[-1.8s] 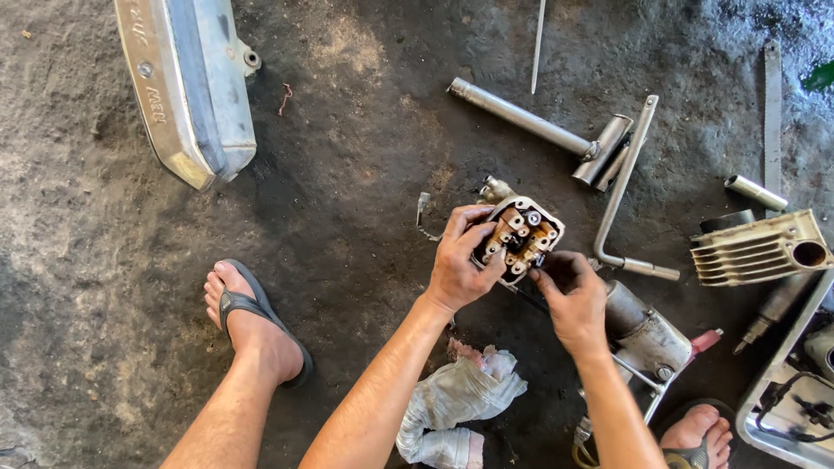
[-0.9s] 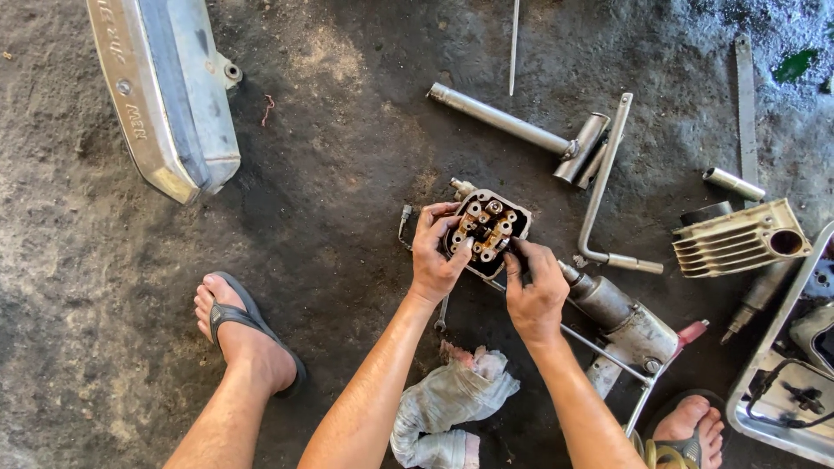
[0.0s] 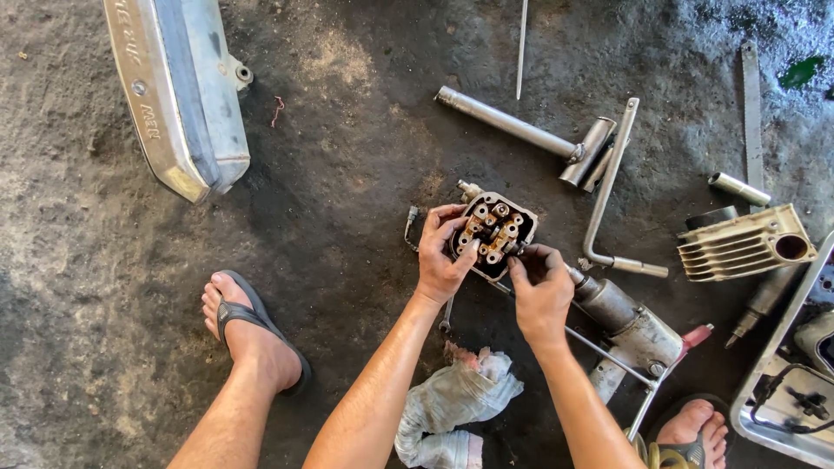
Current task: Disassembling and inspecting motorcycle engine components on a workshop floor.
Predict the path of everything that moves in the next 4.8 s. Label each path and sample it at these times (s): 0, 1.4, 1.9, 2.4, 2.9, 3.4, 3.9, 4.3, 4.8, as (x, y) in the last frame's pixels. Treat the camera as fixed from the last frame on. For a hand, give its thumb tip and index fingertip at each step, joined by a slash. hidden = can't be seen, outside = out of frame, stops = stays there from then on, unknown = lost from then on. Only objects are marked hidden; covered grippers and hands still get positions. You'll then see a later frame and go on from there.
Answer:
left hand: (475, 245)/(469, 221) (476, 245)/(470, 221) (476, 245)/(471, 221) (476, 240)/(466, 218) (473, 232)/(465, 218) (473, 213)/(461, 211) (472, 215)/(461, 214) (453, 210)/(458, 212) (457, 209)/(456, 211)
right hand: (513, 261)/(525, 253) (516, 257)/(528, 238) (517, 257)/(528, 238) (511, 253)/(523, 232) (513, 250)/(522, 229) (514, 248)/(525, 231) (512, 251)/(523, 238) stops

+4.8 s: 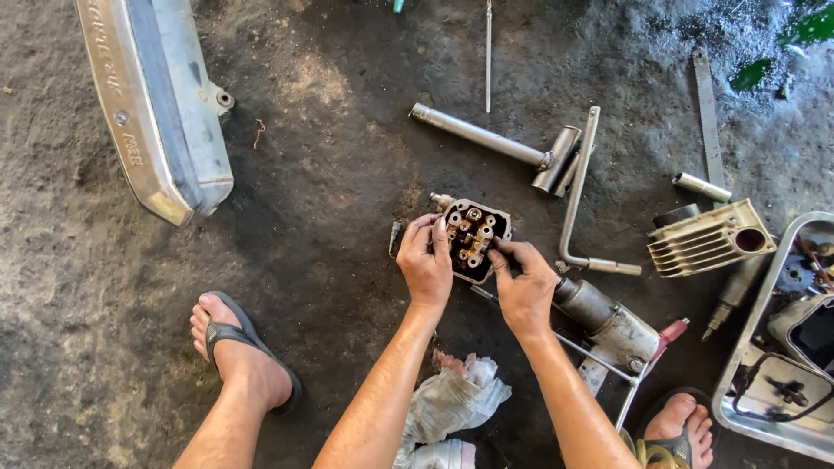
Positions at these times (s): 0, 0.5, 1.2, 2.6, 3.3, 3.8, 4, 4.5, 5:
left hand: (440, 221)/(439, 223) (440, 221)/(441, 221) (442, 221)/(442, 219) (444, 218)/(448, 217) (463, 223)/(454, 232) (462, 226)/(452, 231) (462, 226)/(453, 229) (457, 225)/(451, 229) (450, 226)/(449, 231)
right hand: (493, 252)/(501, 243) (488, 253)/(500, 233) (492, 257)/(502, 234) (497, 264)/(507, 237) (500, 263)/(519, 248) (499, 258)/(510, 261) (497, 262)/(510, 267) stops

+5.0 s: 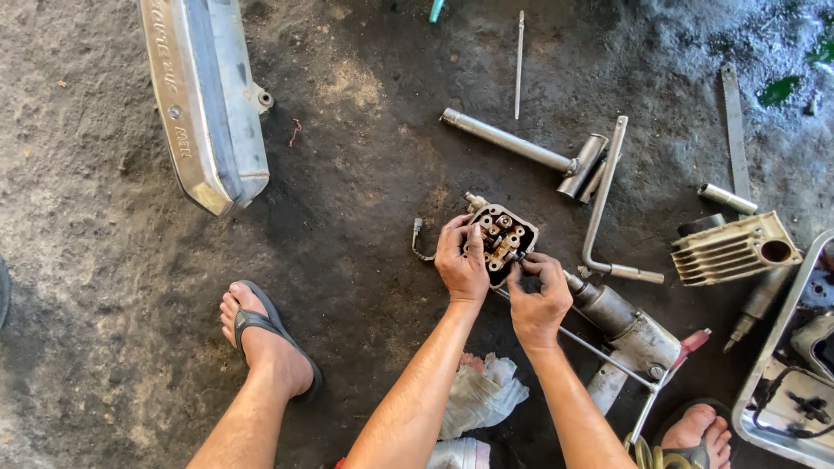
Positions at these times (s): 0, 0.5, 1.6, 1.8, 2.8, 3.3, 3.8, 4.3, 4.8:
motorcycle cylinder head with rocker arms: (498, 244) (502, 247) (512, 242) (510, 252) (515, 246) (515, 247) (516, 246) (515, 242) (514, 239)
left hand: (477, 225)/(474, 230) (477, 231)/(473, 237) (486, 231)/(481, 232) (485, 235)/(483, 236) (486, 228)/(489, 223) (474, 226)/(480, 223) (481, 221)/(484, 217) (482, 222)/(484, 217) (485, 223)/(482, 225)
right hand: (516, 266)/(529, 268) (516, 273)/(537, 253) (530, 271)/(540, 264) (529, 272)/(538, 261) (532, 268)/(535, 271) (540, 271)/(544, 252) (542, 270)/(541, 251) stops

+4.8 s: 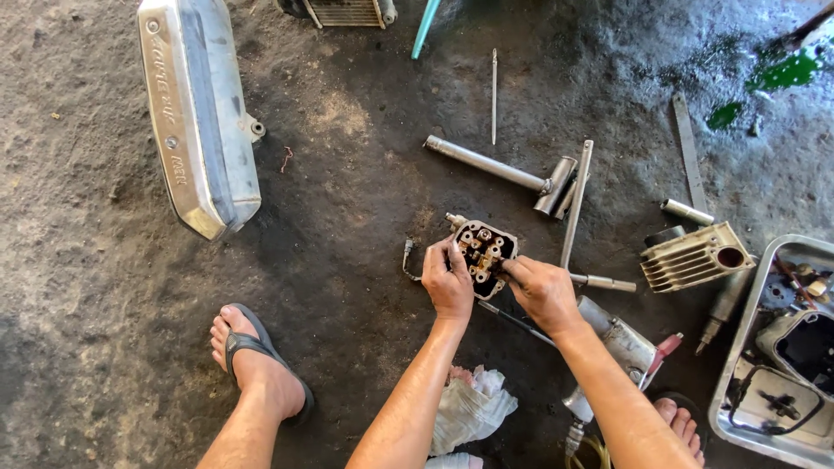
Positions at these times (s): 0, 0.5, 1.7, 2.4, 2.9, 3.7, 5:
motorcycle cylinder head with rocker arms: (481, 258) (483, 259) (459, 248) (446, 249) (453, 247) (461, 248) (476, 237)
left hand: (454, 244)/(452, 246) (455, 243)/(454, 242) (417, 221)/(428, 230) (410, 220)/(430, 228) (414, 222)/(426, 234) (430, 229)/(429, 231) (446, 216)/(448, 216)
right hand: (507, 280)/(506, 267) (505, 280)/(507, 268) (464, 267)/(470, 250) (452, 261)/(460, 257) (467, 268)/(466, 252) (476, 264)/(483, 259) outside

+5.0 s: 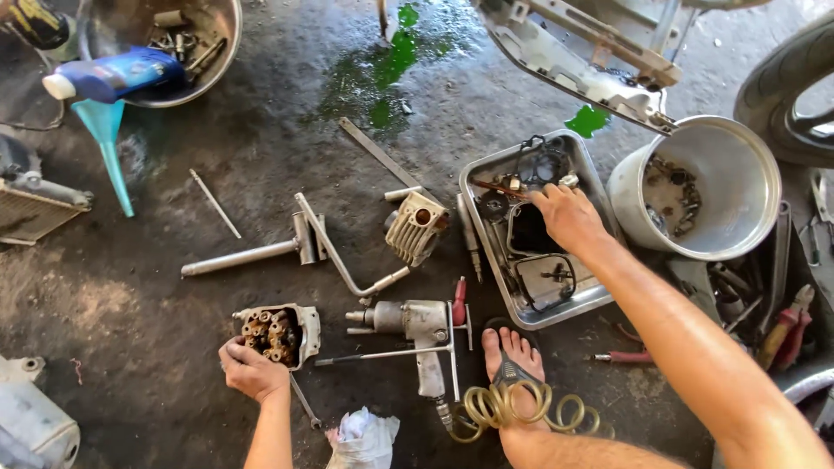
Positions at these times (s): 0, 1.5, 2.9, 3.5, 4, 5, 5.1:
small metal bolt: hidden hidden (436, 321) (347, 339) (283, 351) (272, 357) (272, 370)
left hand: (232, 343)/(241, 339) (227, 340)/(238, 339) (230, 355)/(240, 350) (226, 361)/(238, 357) (230, 359)/(242, 358) (226, 357)/(233, 352) (226, 357)/(234, 352)
right hand: (548, 209)/(532, 197) (572, 219)/(579, 216) (442, 329)/(435, 316) (353, 392)/(347, 370) (284, 359)/(287, 345) (277, 363)/(274, 350) (276, 375)/(273, 364)

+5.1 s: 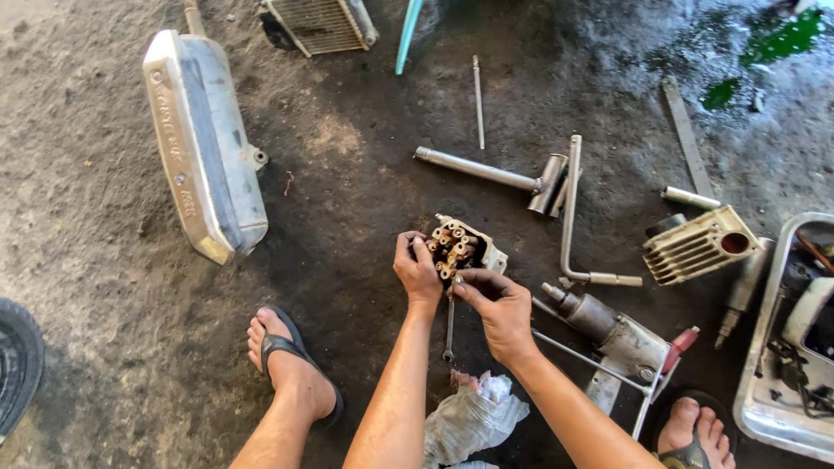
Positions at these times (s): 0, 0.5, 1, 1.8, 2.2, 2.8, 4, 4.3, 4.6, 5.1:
small metal bolt: (457, 280) (443, 303) (449, 301) (479, 280) (484, 274) (454, 263) stops
right hand: (460, 288)/(460, 276) (448, 308)/(445, 294) (455, 303)/(444, 288) (485, 284)/(474, 273) (483, 279)/(490, 275) (459, 275)/(457, 257) (454, 272)/(455, 262) stops

